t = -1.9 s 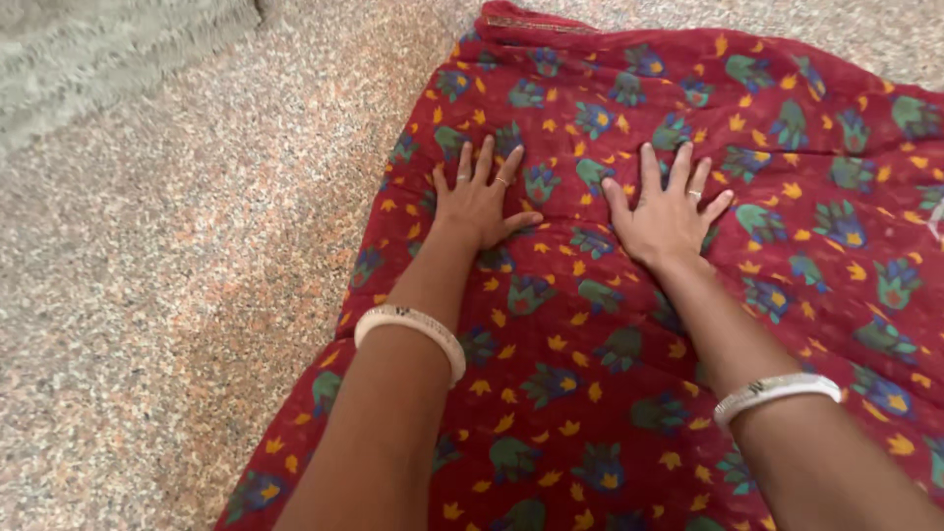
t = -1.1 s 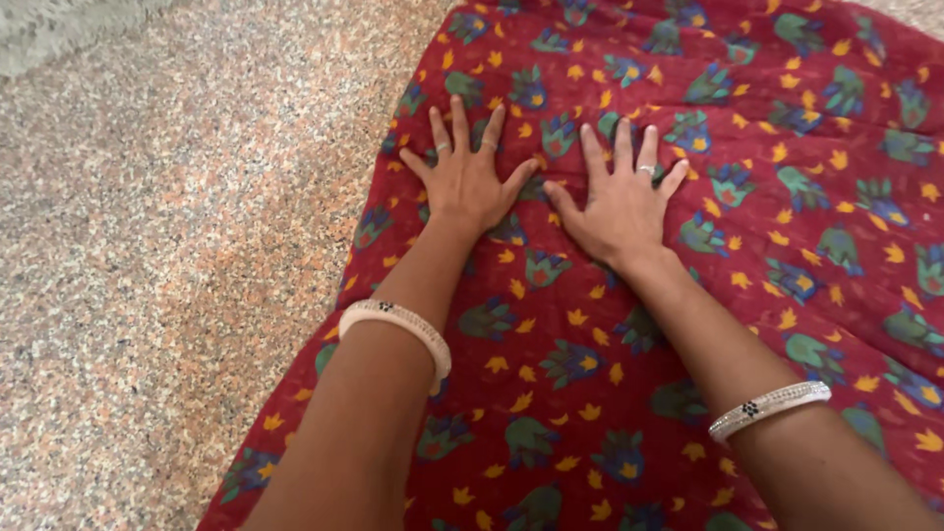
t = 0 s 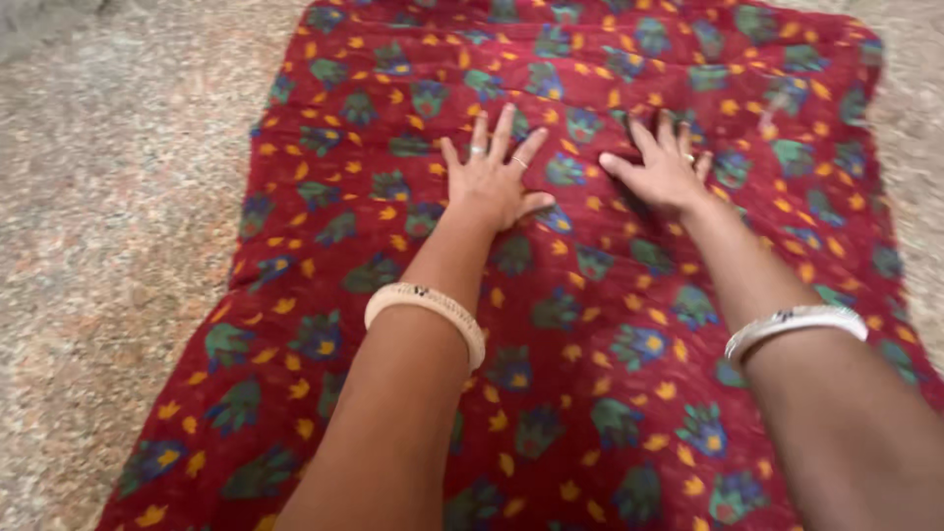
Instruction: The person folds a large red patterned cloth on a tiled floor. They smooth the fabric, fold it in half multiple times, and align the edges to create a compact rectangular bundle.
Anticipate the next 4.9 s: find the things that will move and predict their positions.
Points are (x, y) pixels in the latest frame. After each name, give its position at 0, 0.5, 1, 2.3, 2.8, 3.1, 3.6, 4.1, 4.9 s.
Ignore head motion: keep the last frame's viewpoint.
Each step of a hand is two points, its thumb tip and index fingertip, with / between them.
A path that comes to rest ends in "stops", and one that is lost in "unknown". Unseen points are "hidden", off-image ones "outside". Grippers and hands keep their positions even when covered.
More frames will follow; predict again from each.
red patterned cloth: (546, 265) (546, 265) (546, 265) (527, 209) (563, 213) (564, 213) (595, 219) (570, 219) (599, 238)
left hand: (548, 207)/(541, 131) (652, 211)/(626, 147) (697, 165)/(666, 106) (684, 224)/(678, 204) (838, 289)/(827, 248) (833, 334)/(858, 310) (900, 327)/(891, 304) (877, 414)/(880, 360) outside
right hand: (605, 162)/(634, 120) (725, 238)/(772, 188) (727, 185)/(776, 139) (765, 260)/(796, 235) (843, 285)/(851, 298) (819, 374)/(816, 369) (878, 423)/(871, 409) (882, 493)/(874, 505) outside

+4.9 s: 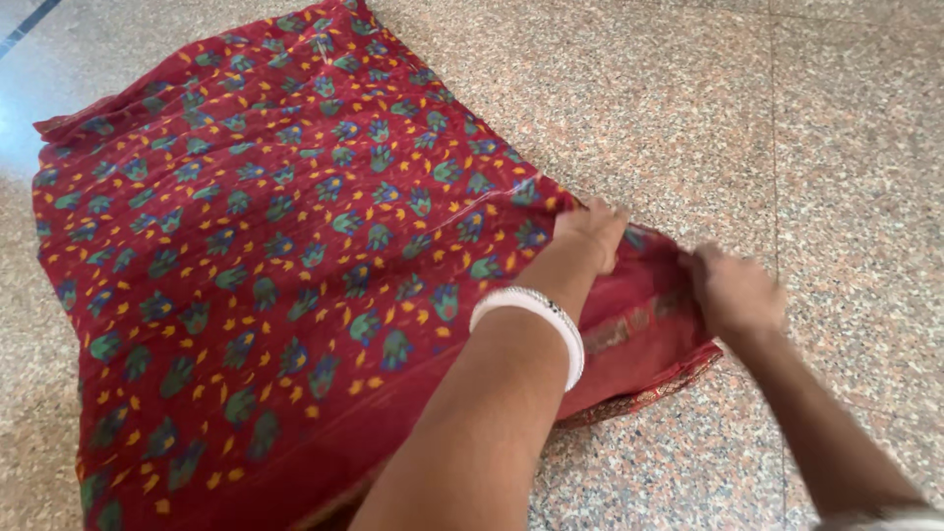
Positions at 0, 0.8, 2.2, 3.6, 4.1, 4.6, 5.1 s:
red patterned cloth: (310, 243) (321, 257) (360, 227) (360, 227) (360, 227) (362, 231) (322, 229)
left hand: (606, 265)/(619, 218) (521, 277)/(531, 239) (198, 333)/(192, 318) (277, 156)/(273, 143) (222, 198)/(209, 150) (212, 194)/(216, 194) (268, 166)/(253, 143)
right hand: (678, 265)/(693, 277) (534, 256)/(537, 219) (259, 332)/(260, 279) (354, 154)/(357, 125) (305, 173)/(266, 132) (325, 168)/(326, 145) (315, 141)/(312, 95)

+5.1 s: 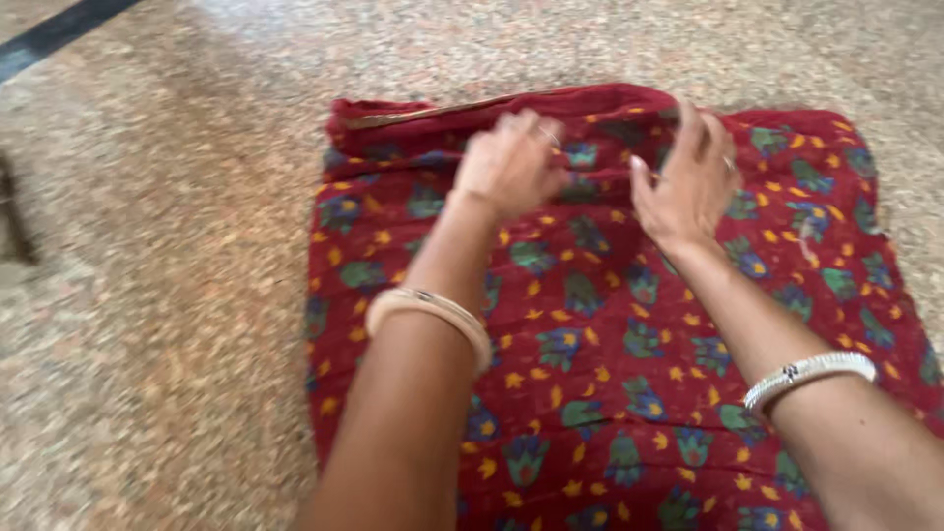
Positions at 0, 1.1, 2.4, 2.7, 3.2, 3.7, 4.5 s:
left hand: (548, 184)/(540, 133) (724, 272)/(744, 228) (698, 441)/(734, 370) (705, 465)/(748, 387) outside/(624, 465) outside outside
right hand: (622, 174)/(673, 112) (775, 240)/(804, 215) (770, 326)/(818, 273) (765, 374)/(803, 315) (704, 428)/(713, 375) outside outside

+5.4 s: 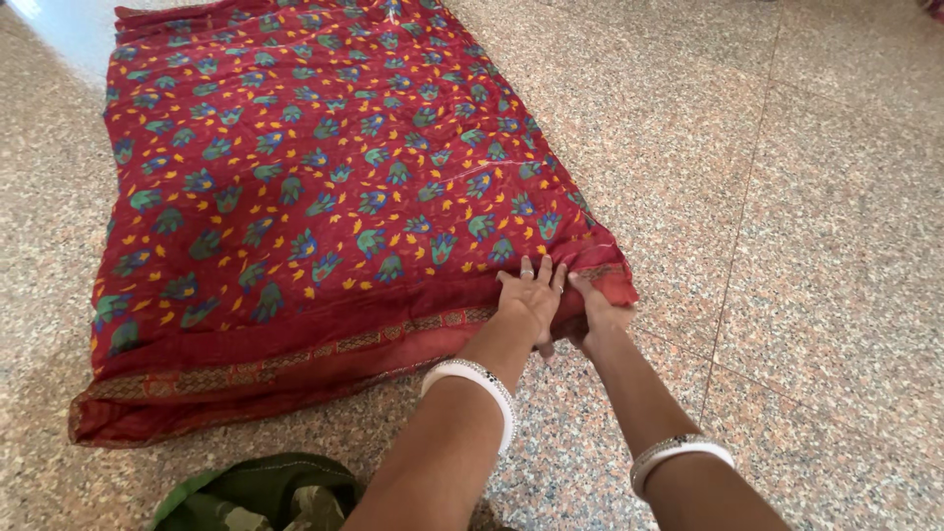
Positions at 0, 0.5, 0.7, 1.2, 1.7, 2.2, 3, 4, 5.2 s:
red patterned cloth: (332, 192) (328, 186) (334, 190) (328, 168) (333, 172) (338, 149) (287, 138) (368, 170) (367, 171)
left hand: (549, 358)/(561, 261) (529, 224)/(531, 217) (528, 221)/(524, 210) (447, 260)/(417, 186) (308, 287)/(281, 267) (263, 212)/(254, 209) (168, 154)/(162, 141) (273, 69)/(270, 76) (262, 22)/outside
right hand: (578, 279)/(623, 304) (557, 245)/(586, 178) (549, 236)/(522, 160) (526, 133)/(516, 130) (525, 109)/(514, 107) (529, 121)/(521, 117) (562, 81)/(560, 67) (483, 75)/(507, 56) (439, 44)/(455, 3)

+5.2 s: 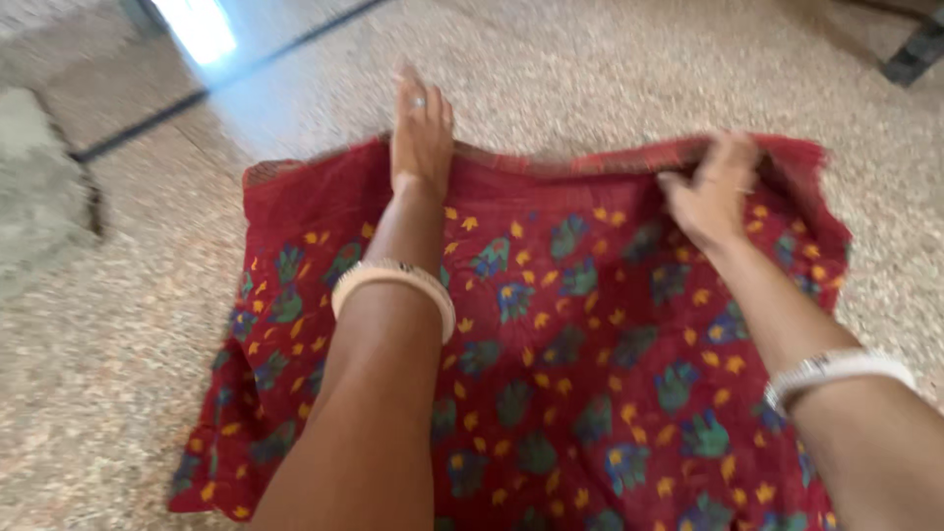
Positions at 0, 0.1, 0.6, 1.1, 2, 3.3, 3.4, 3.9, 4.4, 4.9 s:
red patterned cloth: (531, 339) (520, 350) (520, 350) (520, 350) (544, 421) (504, 389) (523, 391) (518, 392) (505, 398) (502, 387)
left hand: (439, 140)/(434, 96) (450, 162)/(449, 109) (479, 266)/(474, 231) (491, 344)/(463, 288) (358, 317)/(357, 268) (260, 262)/(250, 211) (268, 277)/(263, 225) (321, 329)/(320, 258) (280, 299)/(289, 286) (322, 302)/(298, 257)
right hand: (670, 186)/(713, 137) (635, 201)/(677, 142) (574, 294)/(588, 246) (521, 359)/(539, 301) (512, 316)/(491, 273) (520, 265)/(530, 212) (508, 287)/(521, 226) (492, 290)/(489, 231) (513, 264)/(504, 229) (463, 283)/(472, 238)

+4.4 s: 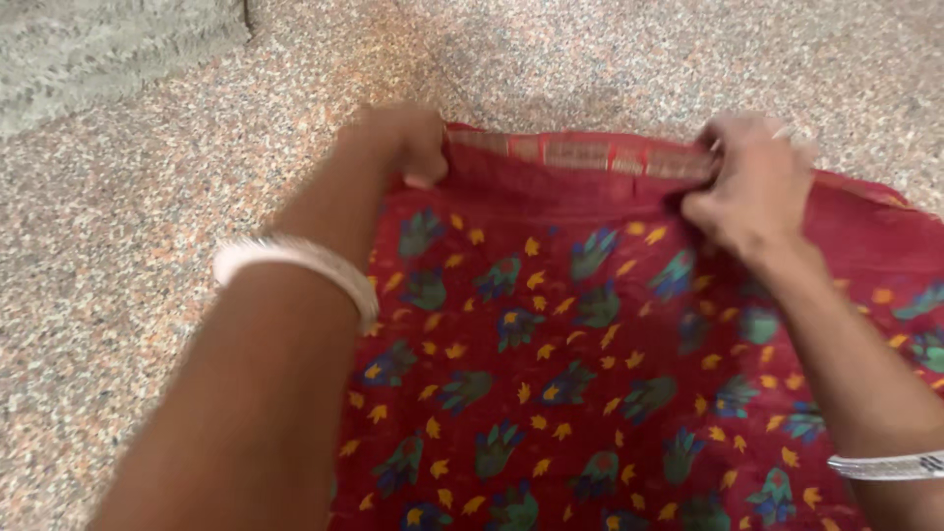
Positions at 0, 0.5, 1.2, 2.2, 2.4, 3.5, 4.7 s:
red patterned cloth: (619, 339) (605, 322) (605, 322) (595, 354) (590, 351) (558, 339) (525, 346)
left hand: (415, 172)/(422, 158) (447, 184)/(430, 124) (429, 248)/(418, 191) (415, 234)/(429, 169) (420, 234)/(432, 164) (419, 151)/(411, 122) (749, 226)/(707, 187)
right hand: (701, 203)/(706, 157) (608, 203)/(635, 151) (602, 262)/(623, 216) (563, 231)/(562, 176) (559, 242)/(565, 191) (549, 196)/(556, 158) (837, 282)/(878, 242)

